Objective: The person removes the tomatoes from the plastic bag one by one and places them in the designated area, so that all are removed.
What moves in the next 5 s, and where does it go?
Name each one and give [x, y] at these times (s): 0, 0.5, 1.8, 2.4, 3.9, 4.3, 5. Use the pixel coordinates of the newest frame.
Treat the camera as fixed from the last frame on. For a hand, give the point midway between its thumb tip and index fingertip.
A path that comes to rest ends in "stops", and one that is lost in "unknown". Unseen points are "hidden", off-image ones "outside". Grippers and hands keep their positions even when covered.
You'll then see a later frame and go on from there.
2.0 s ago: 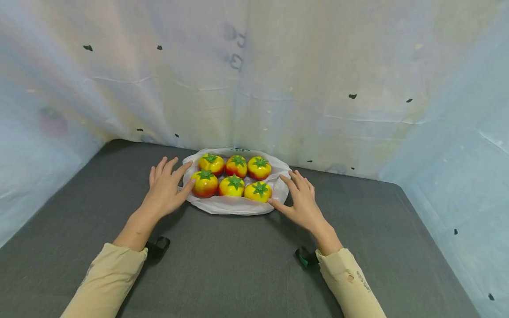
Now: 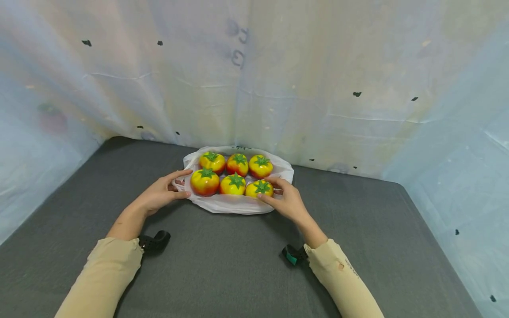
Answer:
yellow-red tomato: [259, 189] [259, 189] [259, 186] [265, 182] [304, 167] [309, 169] [308, 174]
right hand: [259, 189] [257, 189] [260, 184] [267, 176] [307, 163] [313, 166] [311, 170]

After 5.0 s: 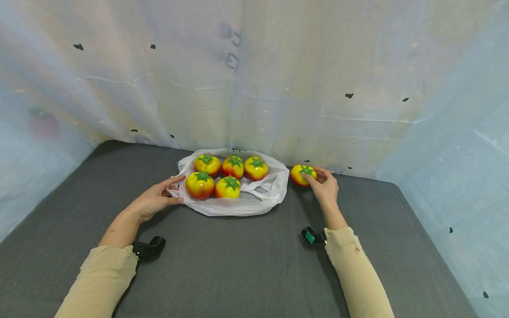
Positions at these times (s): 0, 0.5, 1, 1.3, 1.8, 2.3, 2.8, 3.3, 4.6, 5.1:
right hand: [307, 171] [306, 173] [306, 174] [307, 173] [304, 165] [290, 159] [272, 159] [259, 164] stops

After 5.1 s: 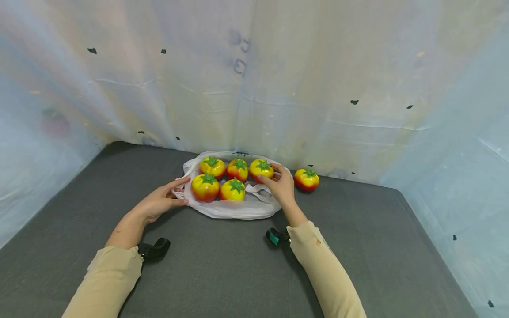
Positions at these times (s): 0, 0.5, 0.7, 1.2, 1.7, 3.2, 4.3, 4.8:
yellow-red tomato: [261, 170] [264, 171] [266, 172] [271, 177] [278, 179] [311, 173] [333, 173] [338, 178]
right hand: [261, 170] [264, 171] [266, 171] [271, 177] [279, 179] [313, 174] [335, 173] [341, 178]

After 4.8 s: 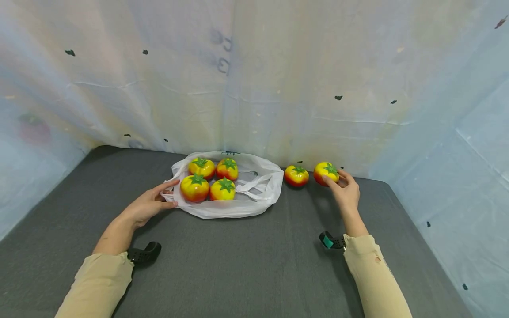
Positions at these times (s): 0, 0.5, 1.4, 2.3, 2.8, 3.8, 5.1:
right hand: [329, 173] [327, 177] [326, 177] [331, 168] [319, 161] [285, 161] [250, 171]

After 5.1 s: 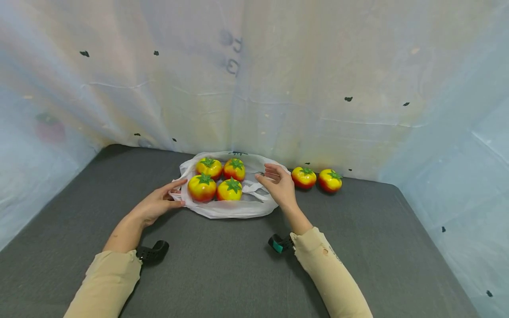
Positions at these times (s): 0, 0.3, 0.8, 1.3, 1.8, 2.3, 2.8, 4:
yellow-red tomato: [230, 191] [230, 191] [230, 191] [230, 191] [229, 191] [229, 191] [233, 190] [245, 190]
right hand: [257, 171] [249, 174] [241, 178] [233, 184] [229, 189] [228, 189] [231, 188] [241, 186]

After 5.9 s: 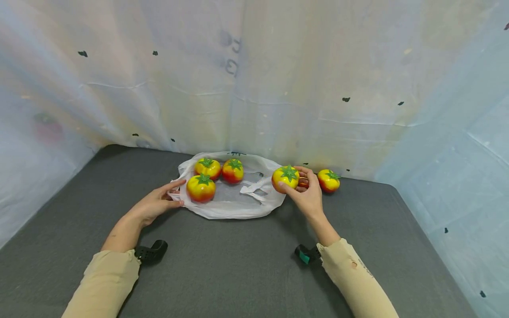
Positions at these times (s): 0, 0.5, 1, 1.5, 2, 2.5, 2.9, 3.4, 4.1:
yellow-red tomato: [285, 179] [298, 176] [311, 174] [325, 174] [336, 174] [347, 175] [354, 178] [357, 183] [356, 187]
right hand: [285, 176] [297, 173] [310, 171] [325, 170] [337, 170] [348, 171] [356, 174] [359, 179] [359, 184]

